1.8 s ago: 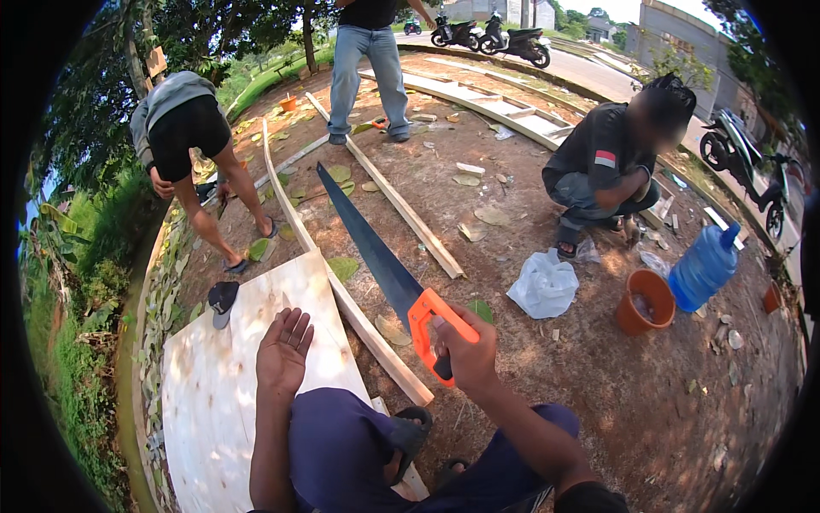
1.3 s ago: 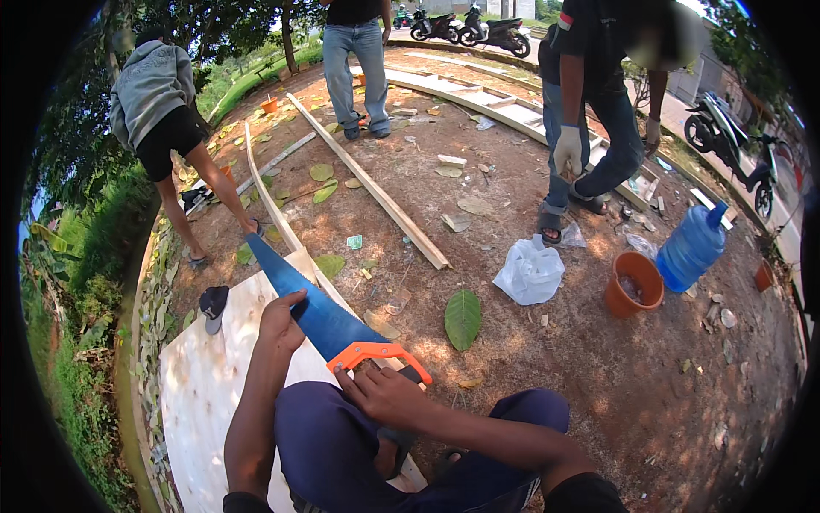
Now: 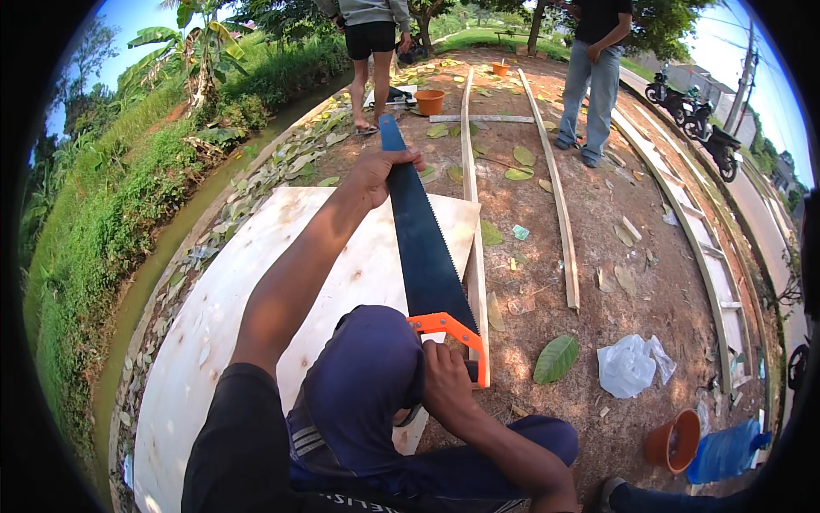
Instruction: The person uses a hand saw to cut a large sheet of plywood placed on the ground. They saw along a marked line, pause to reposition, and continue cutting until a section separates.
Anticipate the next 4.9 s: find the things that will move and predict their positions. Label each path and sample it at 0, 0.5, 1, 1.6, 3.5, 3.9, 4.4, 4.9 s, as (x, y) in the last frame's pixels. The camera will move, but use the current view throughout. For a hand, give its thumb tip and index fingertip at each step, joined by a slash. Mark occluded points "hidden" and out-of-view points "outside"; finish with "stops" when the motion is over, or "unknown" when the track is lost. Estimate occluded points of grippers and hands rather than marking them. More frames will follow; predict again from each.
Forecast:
hand saw with orange handle: (427, 263) (366, 263) (401, 323) (385, 300) (205, 469) (210, 477) (216, 473) (219, 473)
left hand: (413, 150)/(415, 151) (312, 133)/(317, 140) (222, 415)/(221, 425) (268, 485)/(256, 496) outside unknown
right hand: (423, 372)/(426, 357) (395, 356)/(375, 326) (411, 380)/(408, 358) (404, 349)/(400, 325) (211, 453)/(207, 454) (209, 453)/(208, 454) (208, 444)/(207, 448) (211, 443)/(210, 448)

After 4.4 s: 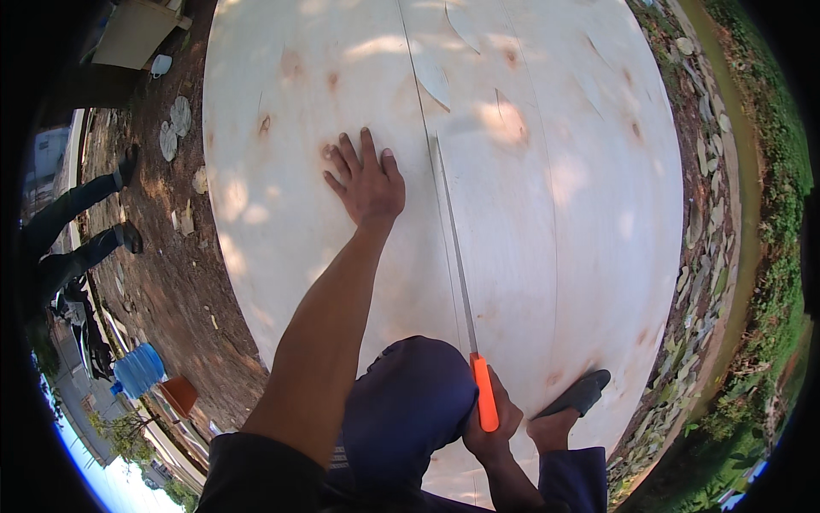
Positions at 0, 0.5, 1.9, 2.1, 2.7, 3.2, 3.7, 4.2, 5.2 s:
hand saw with orange handle: (465, 295) (465, 291) (459, 294) (458, 295) (429, 142) (436, 169) (441, 159) (441, 158) (439, 184)
right hand: (473, 392)/(485, 363) (472, 392)/(483, 362) (460, 393)/(483, 362) (460, 390)/(480, 360) (429, 215)/(445, 186) (443, 253)/(457, 228) (443, 240)/(455, 216) (438, 241)/(452, 216) (440, 256)/(452, 231)

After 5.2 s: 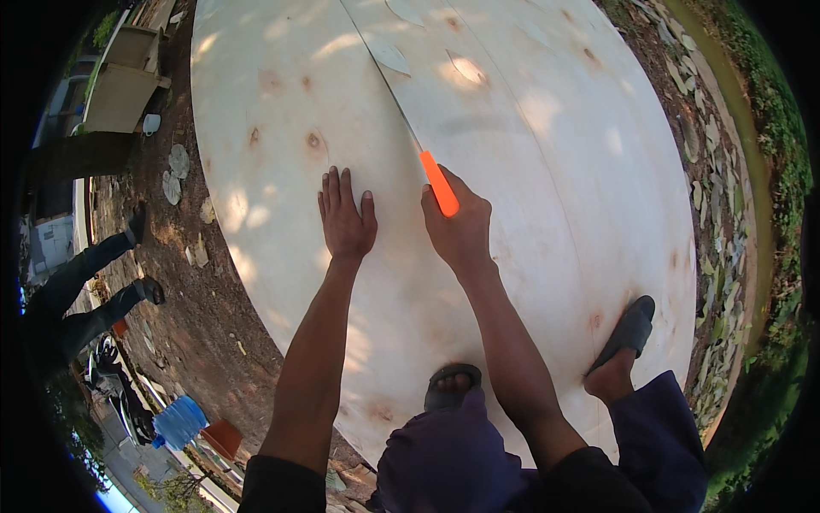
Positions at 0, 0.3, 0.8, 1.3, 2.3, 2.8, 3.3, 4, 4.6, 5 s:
hand saw with orange handle: (411, 132) (428, 162) (423, 148) (417, 126) (410, 122) (413, 137) (421, 160) (432, 171) (409, 123) (414, 129)
right hand: (432, 199)/(438, 175) (444, 229)/(453, 203) (439, 212)/(444, 190) (432, 195)/(436, 174) (429, 189)/(432, 170) (434, 203)/(437, 182) (440, 221)/(444, 197) (452, 237)/(458, 212) (429, 194)/(431, 178) (434, 202)/(437, 181)

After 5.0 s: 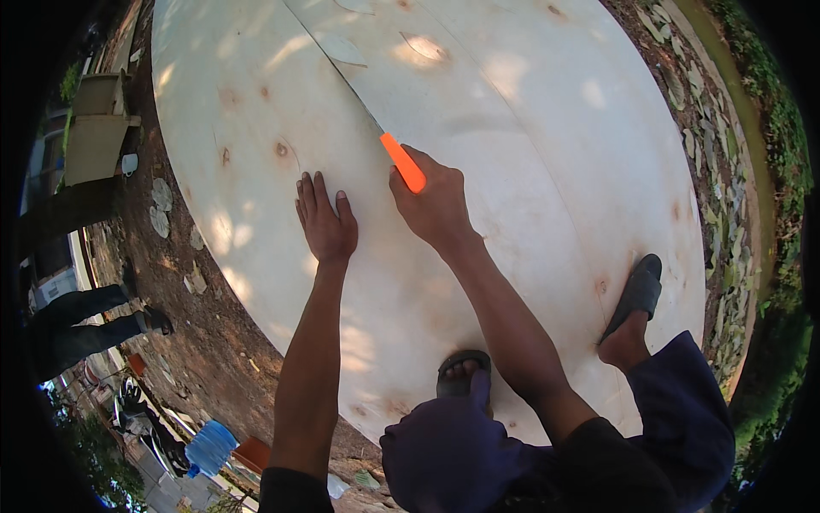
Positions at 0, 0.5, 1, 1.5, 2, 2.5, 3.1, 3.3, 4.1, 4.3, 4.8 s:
hand saw with orange handle: (374, 122) (377, 127) (385, 149) (407, 183) (428, 209) (439, 229) (383, 138) (425, 209) (402, 177) (433, 208) (405, 162)
right hand: (407, 192)/(407, 171) (406, 191)/(408, 169) (416, 214)/(420, 188) (436, 238)/(437, 210) (452, 261)/(455, 233) (460, 267)/(461, 239) (414, 204)/(417, 181) (444, 255)/(446, 228) (426, 233)/(428, 207) (449, 255)/(452, 225) (432, 228)/(435, 202)

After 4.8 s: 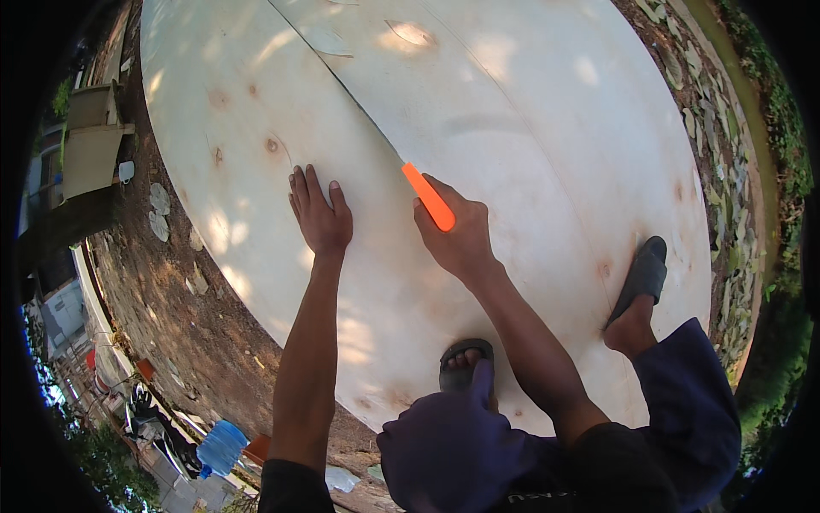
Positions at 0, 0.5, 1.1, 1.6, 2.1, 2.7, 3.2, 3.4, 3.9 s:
hand saw with orange handle: (393, 150) (379, 139) (435, 224) (438, 232) (408, 167) (388, 146) (412, 182) (429, 206) (405, 164)
right hand: (425, 215)/(427, 189) (406, 199)/(409, 172) (466, 280)/(466, 246) (465, 278)/(465, 243) (441, 232)/(437, 203) (422, 210)/(419, 183) (447, 242)/(444, 217) (461, 265)/(461, 232) (435, 225)/(433, 193)

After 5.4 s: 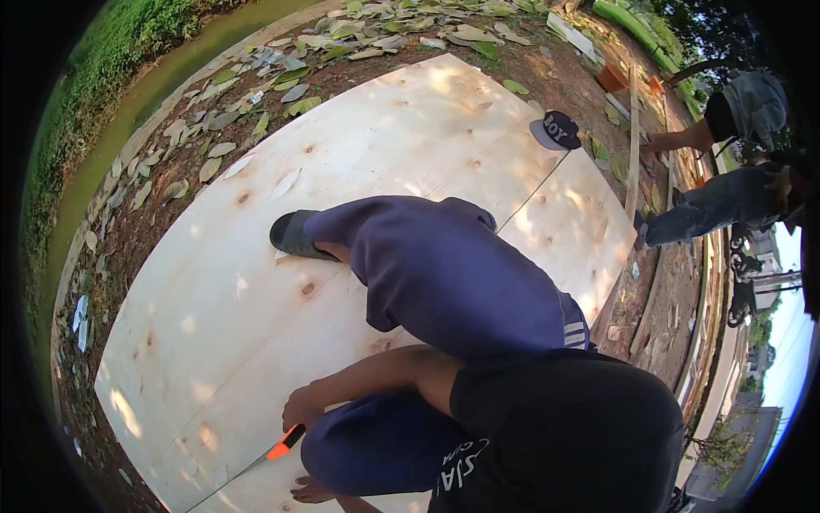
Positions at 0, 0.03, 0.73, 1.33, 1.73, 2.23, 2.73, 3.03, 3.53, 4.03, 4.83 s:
hand saw with orange handle: (263, 458) (267, 455) (275, 439) (274, 427) (284, 424) (294, 421) (278, 426) (326, 405) (323, 403) (298, 417) (326, 401)
left hand: (296, 480)/(291, 491) (296, 479)/(291, 490) (386, 455)/(383, 474) (386, 439)/(378, 462) (372, 450)/(364, 471) unknown
right hand: (314, 436)/(297, 430) (314, 432)/(297, 425) (330, 363)/(305, 339) (298, 409)/(275, 399) (302, 418)/(294, 417) (326, 407)/(310, 408) (306, 412)/(293, 415) (365, 383)/(339, 385) (357, 384)/(333, 387) (330, 399)/(310, 402) (367, 373)/(342, 377)

